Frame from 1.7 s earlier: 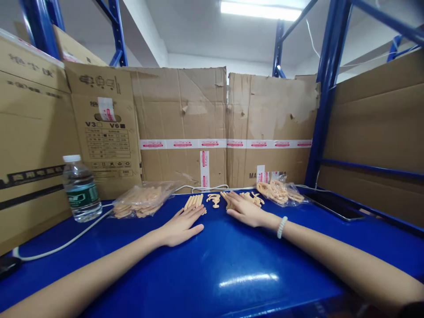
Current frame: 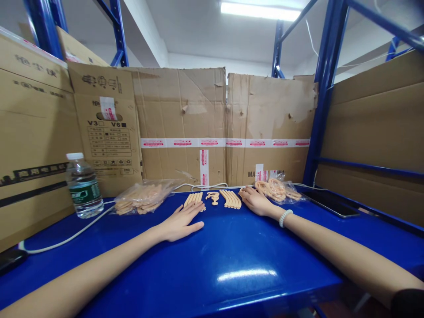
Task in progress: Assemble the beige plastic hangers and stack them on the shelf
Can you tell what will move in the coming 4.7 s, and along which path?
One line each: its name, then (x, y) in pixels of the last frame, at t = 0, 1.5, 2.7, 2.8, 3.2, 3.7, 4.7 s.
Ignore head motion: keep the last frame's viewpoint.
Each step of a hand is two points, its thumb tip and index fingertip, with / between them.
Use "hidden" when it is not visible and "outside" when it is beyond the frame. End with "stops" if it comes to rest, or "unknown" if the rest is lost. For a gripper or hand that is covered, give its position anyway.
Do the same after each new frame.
beige plastic hanger hook: (212, 195) (212, 195) (212, 195) (212, 195) (212, 194) (211, 196) (223, 200)
curved beige hanger arm: (187, 201) (187, 201) (187, 201) (187, 201) (187, 201) (197, 195) (190, 214)
left hand: (204, 223)/(206, 205) (200, 218)/(201, 202) (188, 212)/(192, 205) (186, 212)/(192, 207) (186, 211)/(189, 213) (200, 205)/(203, 207) (211, 225)/(201, 224)
right hand: (243, 198)/(238, 194) (243, 198)/(239, 196) (226, 193)/(222, 191) (221, 194)/(217, 192) (217, 197)/(213, 197) (216, 200)/(213, 197) (215, 216)/(217, 213)

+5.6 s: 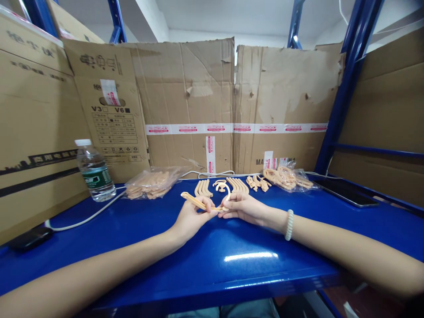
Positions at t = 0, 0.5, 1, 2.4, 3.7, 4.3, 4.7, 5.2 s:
beige plastic hanger hook: (227, 193) (229, 192) (227, 194) (214, 192) (212, 199) (217, 197) (218, 194) (209, 179)
curved beige hanger arm: (197, 202) (198, 208) (201, 198) (198, 195) (200, 197) (203, 197) (202, 195) (190, 187)
left hand: (218, 210)/(208, 213) (220, 213)/(211, 219) (222, 209)/(210, 198) (221, 209)/(217, 205) (224, 218)/(215, 206) (224, 218)/(217, 203) (222, 215)/(213, 203) (202, 192)/(201, 191)
right hand: (223, 206)/(224, 205) (221, 207)/(226, 207) (218, 210)/(224, 210) (236, 178)/(232, 178) (222, 212)/(222, 205) (222, 218)/(222, 209) (216, 213)/(222, 208) (239, 194)/(240, 191)

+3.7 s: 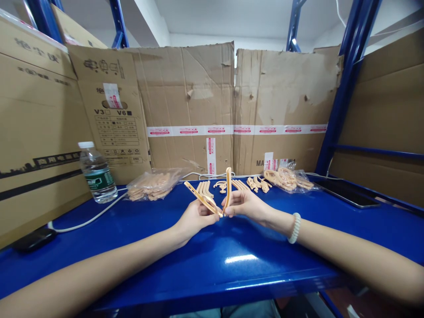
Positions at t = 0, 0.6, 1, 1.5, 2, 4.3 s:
beige plastic hanger hook: (213, 201) (218, 199) (218, 195) (209, 180) (226, 197) (224, 192)
curved beige hanger arm: (201, 198) (204, 199) (203, 196) (191, 189) (209, 210) (207, 204)
curved beige hanger arm: (229, 189) (232, 194) (230, 190) (231, 195) (244, 208) (243, 201)
left hand: (225, 219)/(215, 208) (225, 219)/(217, 204) (223, 217)/(214, 204) (203, 193)/(202, 192) (199, 209)/(197, 206) unknown
right hand: (223, 213)/(223, 206) (223, 219)/(223, 210) (217, 214)/(223, 209) (239, 196)/(241, 192) (257, 208)/(255, 207) (259, 202)/(255, 203)

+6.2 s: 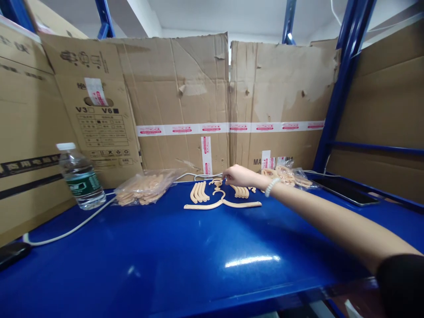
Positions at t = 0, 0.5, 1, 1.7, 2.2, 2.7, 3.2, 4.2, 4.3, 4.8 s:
beige plastic hanger hook: (216, 183) (214, 183) (218, 181) (230, 184) (226, 175) (232, 189) (225, 199) (228, 199) (227, 200) (218, 197)
curved beige hanger arm: (193, 193) (193, 193) (193, 193) (192, 194) (193, 181) (209, 197) (197, 218) (198, 208) (198, 208) (196, 205)
right hand: (228, 182)/(223, 181) (219, 185)/(214, 184) (219, 180)/(219, 181) (228, 192)/(225, 192) (232, 193)/(234, 186) (226, 208)/(227, 203) (223, 217)/(224, 216) (219, 219)/(227, 215) (218, 223)/(225, 217) (234, 193)/(232, 192)

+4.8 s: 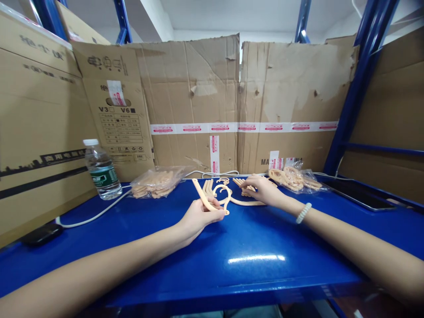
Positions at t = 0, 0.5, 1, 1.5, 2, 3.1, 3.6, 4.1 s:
beige plastic hanger hook: (226, 193) (225, 192) (224, 192) (223, 194) (218, 200) (219, 200) (205, 185) (234, 193)
curved beige hanger arm: (205, 200) (205, 199) (205, 200) (204, 199) (205, 200) (207, 201) (196, 191) (211, 207)
curved beige hanger arm: (241, 184) (243, 183) (242, 185) (235, 180) (237, 193) (234, 195) (234, 197) (246, 208)
left hand: (228, 214)/(219, 208) (229, 213)/(219, 206) (229, 215)/(218, 206) (229, 216)/(218, 207) (229, 219)/(218, 209) (228, 221)/(218, 211) (215, 200)/(209, 197) (195, 182)/(188, 183)
right hand: (241, 190)/(239, 189) (241, 185)/(239, 186) (242, 182)/(240, 180) (236, 203)/(235, 194) (230, 214)/(228, 202) (229, 222)/(228, 213) (242, 198)/(243, 194) (260, 205)/(258, 206)

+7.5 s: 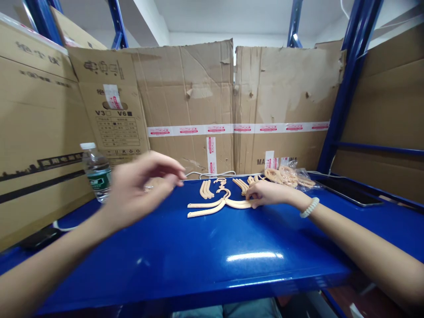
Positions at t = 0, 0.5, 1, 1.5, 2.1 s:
left hand: (173, 185)/(179, 174) (198, 206)/(201, 204) (196, 207)/(200, 207) (193, 200)/(196, 198) (186, 197)/(193, 199)
right hand: (253, 206)/(250, 204) (257, 205)/(255, 207) (257, 205)/(255, 208) (258, 197)/(254, 197) (258, 196)/(254, 197)

